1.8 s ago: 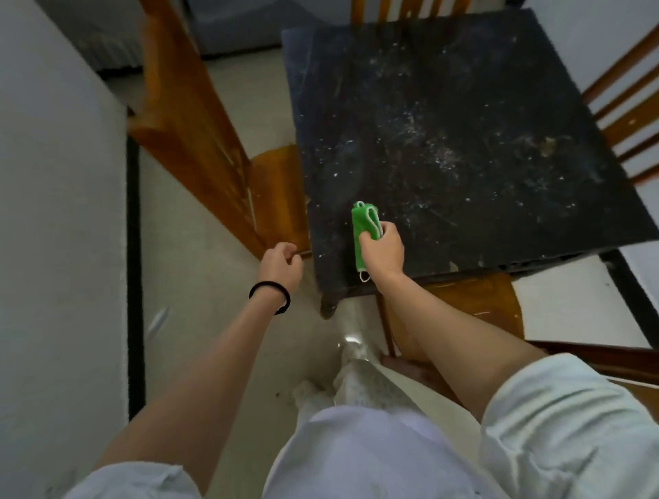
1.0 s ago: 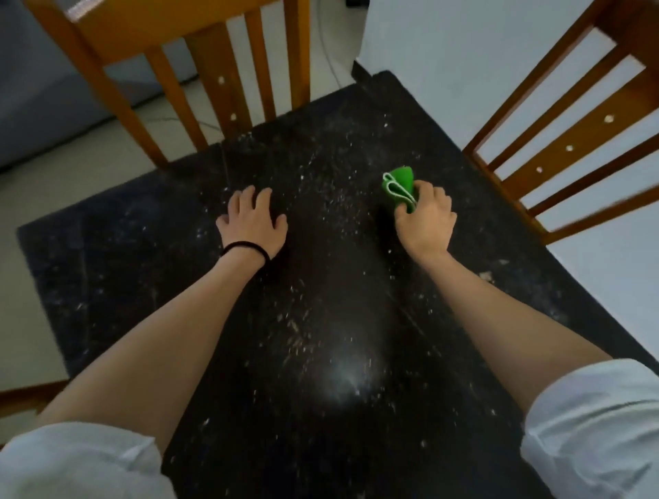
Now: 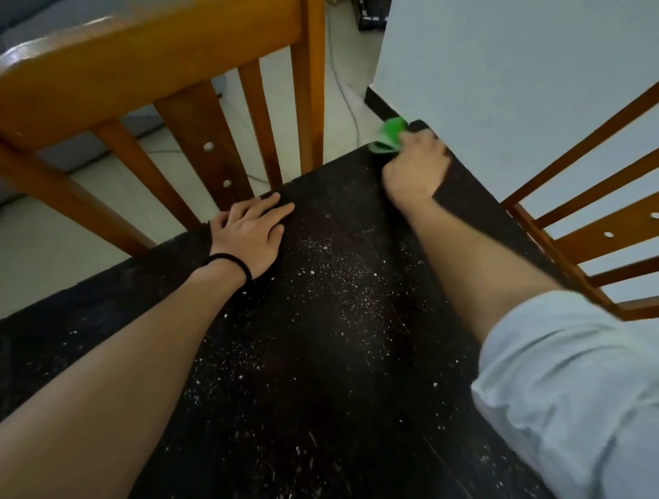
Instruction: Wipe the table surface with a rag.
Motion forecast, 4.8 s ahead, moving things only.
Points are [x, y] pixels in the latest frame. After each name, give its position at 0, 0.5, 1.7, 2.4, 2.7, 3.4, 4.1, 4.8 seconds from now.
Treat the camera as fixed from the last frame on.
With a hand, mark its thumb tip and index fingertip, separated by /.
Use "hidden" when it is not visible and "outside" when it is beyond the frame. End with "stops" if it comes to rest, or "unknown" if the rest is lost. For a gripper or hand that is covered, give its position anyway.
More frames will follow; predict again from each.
green rag with white trim: [389, 136] [334, 158] [42, 410] outside outside outside [124, 337] [69, 373]
left hand: [282, 220]/[291, 196] [218, 219]/[210, 200] outside outside outside outside [47, 476]/[23, 427] outside/[9, 421]
right hand: [403, 162]/[403, 138] [353, 182]/[354, 145] [85, 404]/[44, 379] outside outside outside [157, 351]/[136, 307] [103, 384]/[88, 351]

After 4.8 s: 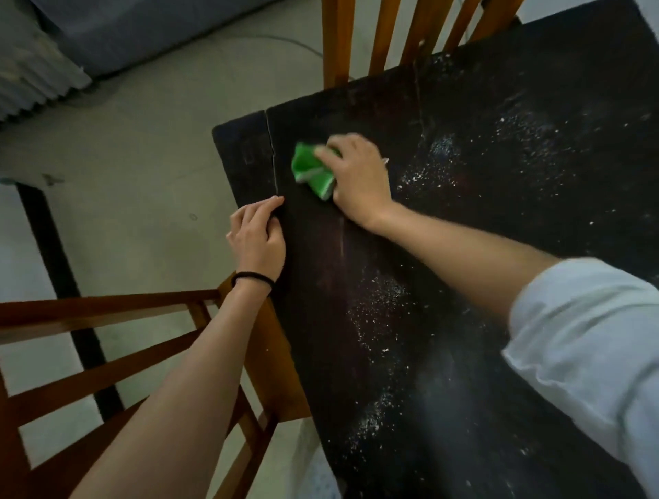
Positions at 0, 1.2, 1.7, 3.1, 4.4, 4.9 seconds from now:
green rag with white trim: [314, 170] [416, 245] [549, 70] outside [565, 137] [474, 214]
left hand: [270, 215]/[277, 194] [346, 188]/[335, 170] [438, 167]/[422, 131] [480, 126]/[471, 94] [409, 178]/[409, 149] [398, 195]/[399, 171]
right hand: [341, 182]/[325, 158] [435, 256]/[412, 232] [558, 91]/[567, 64] outside [589, 156]/[589, 121] [498, 229]/[481, 193]

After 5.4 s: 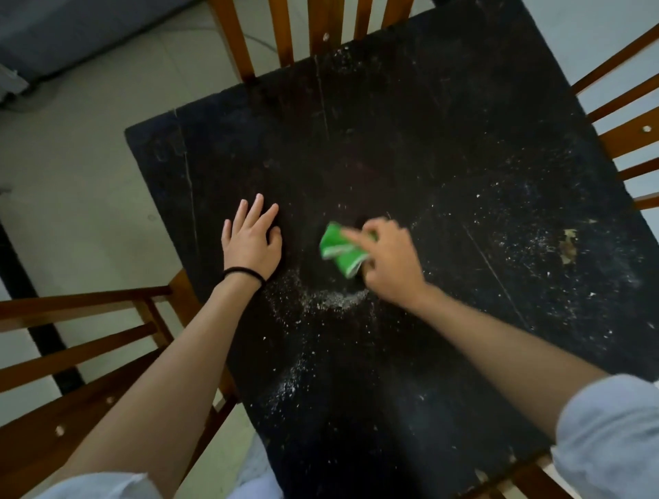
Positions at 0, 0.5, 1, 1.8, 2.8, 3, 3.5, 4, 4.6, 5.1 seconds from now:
green rag with white trim: [343, 249] [348, 307] [392, 337] [458, 350] [544, 227] outside [566, 244] [585, 198] [592, 111] [518, 97]
left hand: [276, 224]/[274, 199] [281, 244]/[276, 221] [370, 271]/[392, 274] [448, 290]/[475, 326] [455, 188]/[438, 152] [480, 196]/[473, 164] [473, 193]/[473, 168] [456, 165]/[450, 130] [449, 165]/[436, 123] [440, 157]/[434, 122]
right hand: [365, 260]/[345, 232] [373, 317]/[351, 286] [405, 331]/[401, 329] [451, 348]/[462, 318] [544, 246]/[559, 227] outside [566, 254]/[583, 236] [586, 202]/[595, 191] [590, 123]/[612, 105] [524, 110]/[529, 79]

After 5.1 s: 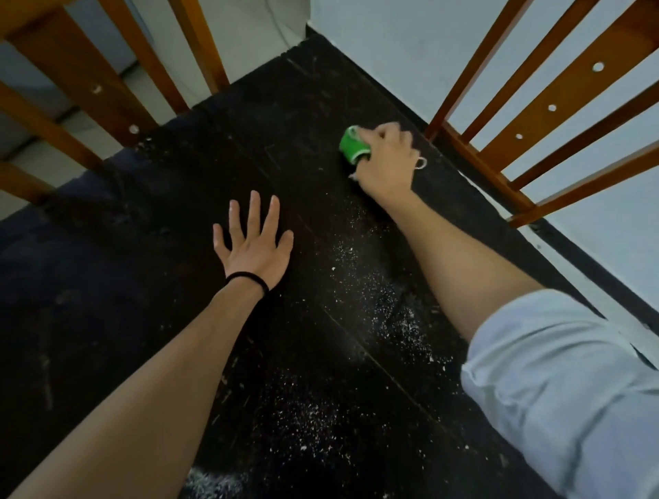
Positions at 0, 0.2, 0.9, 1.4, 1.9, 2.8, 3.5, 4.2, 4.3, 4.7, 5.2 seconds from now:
green rag with white trim: [354, 146] [312, 270] [378, 232] [292, 230] [412, 251] [376, 414] [521, 402] [565, 397] [507, 417] [514, 453] outside
left hand: [286, 230]/[270, 194] [272, 225]/[269, 195] [257, 276]/[263, 248] [188, 328]/[182, 293] [252, 349]/[240, 311] [295, 358]/[290, 325] [371, 374]/[366, 336] [401, 384]/[400, 347] [391, 389]/[391, 353] [345, 426]/[344, 386] [268, 495]/[270, 448]
right hand: [364, 158]/[358, 125] [323, 268]/[299, 246] [387, 242]/[387, 212] [302, 245]/[301, 214] [419, 265]/[427, 238] [380, 425]/[377, 386] [531, 416]/[528, 378] [568, 414]/[582, 391] [509, 440]/[521, 409] [514, 475]/[534, 446] outside

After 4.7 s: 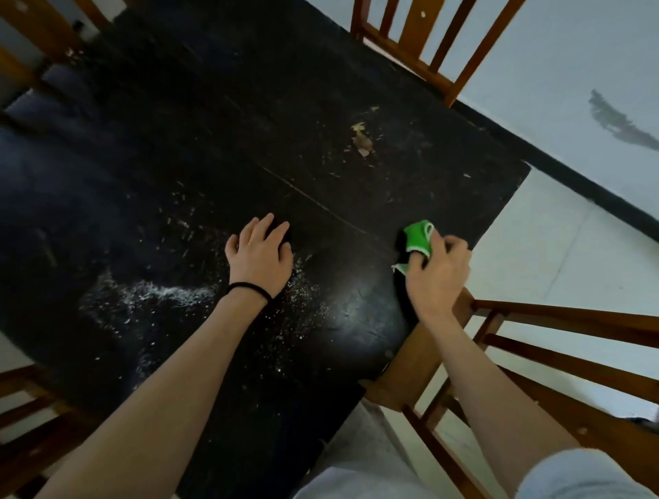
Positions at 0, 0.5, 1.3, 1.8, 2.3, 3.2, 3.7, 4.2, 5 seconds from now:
green rag with white trim: [418, 240] [363, 294] outside [162, 493] [142, 382] [114, 344] [95, 319] [83, 244] [90, 285]
left hand: [285, 241]/[283, 219] [232, 289]/[230, 263] [128, 381]/[104, 353] [91, 385]/[85, 358] [23, 375]/[27, 356] outside/[6, 320] outside [46, 310]/[25, 291] [47, 297]/[31, 276]
right hand: [418, 252]/[433, 232] [360, 311]/[378, 288] outside [183, 481]/[150, 476] [161, 397]/[140, 372] [119, 358]/[122, 335] [89, 325]/[106, 306] [101, 244]/[76, 228] [105, 265]/[70, 267]

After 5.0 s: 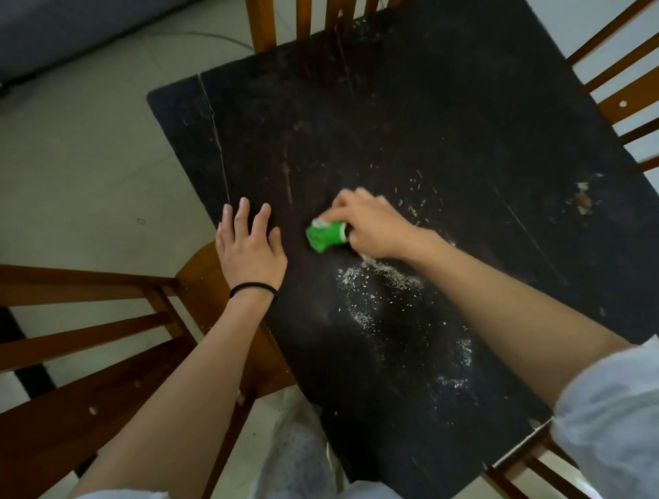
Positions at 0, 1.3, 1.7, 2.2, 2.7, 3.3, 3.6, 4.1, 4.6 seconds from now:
green rag with white trim: [326, 235] [525, 246] [522, 293] [512, 331] [466, 354] [472, 348] [475, 351] [524, 363] [566, 367]
left hand: [273, 228]/[261, 203] [375, 233]/[368, 203] [375, 233]/[369, 203] [358, 241]/[359, 215] [334, 261]/[333, 237] [486, 319]/[474, 308] [476, 331]/[479, 308] [490, 333]/[508, 329] [475, 321]/[475, 293]
right hand: [353, 223]/[313, 211] [526, 259]/[535, 240] [528, 304]/[534, 282] [519, 348]/[531, 324] [467, 361]/[487, 345] [474, 340]/[490, 328] [497, 358]/[501, 329] [572, 382]/[538, 367] [583, 368]/[590, 369]

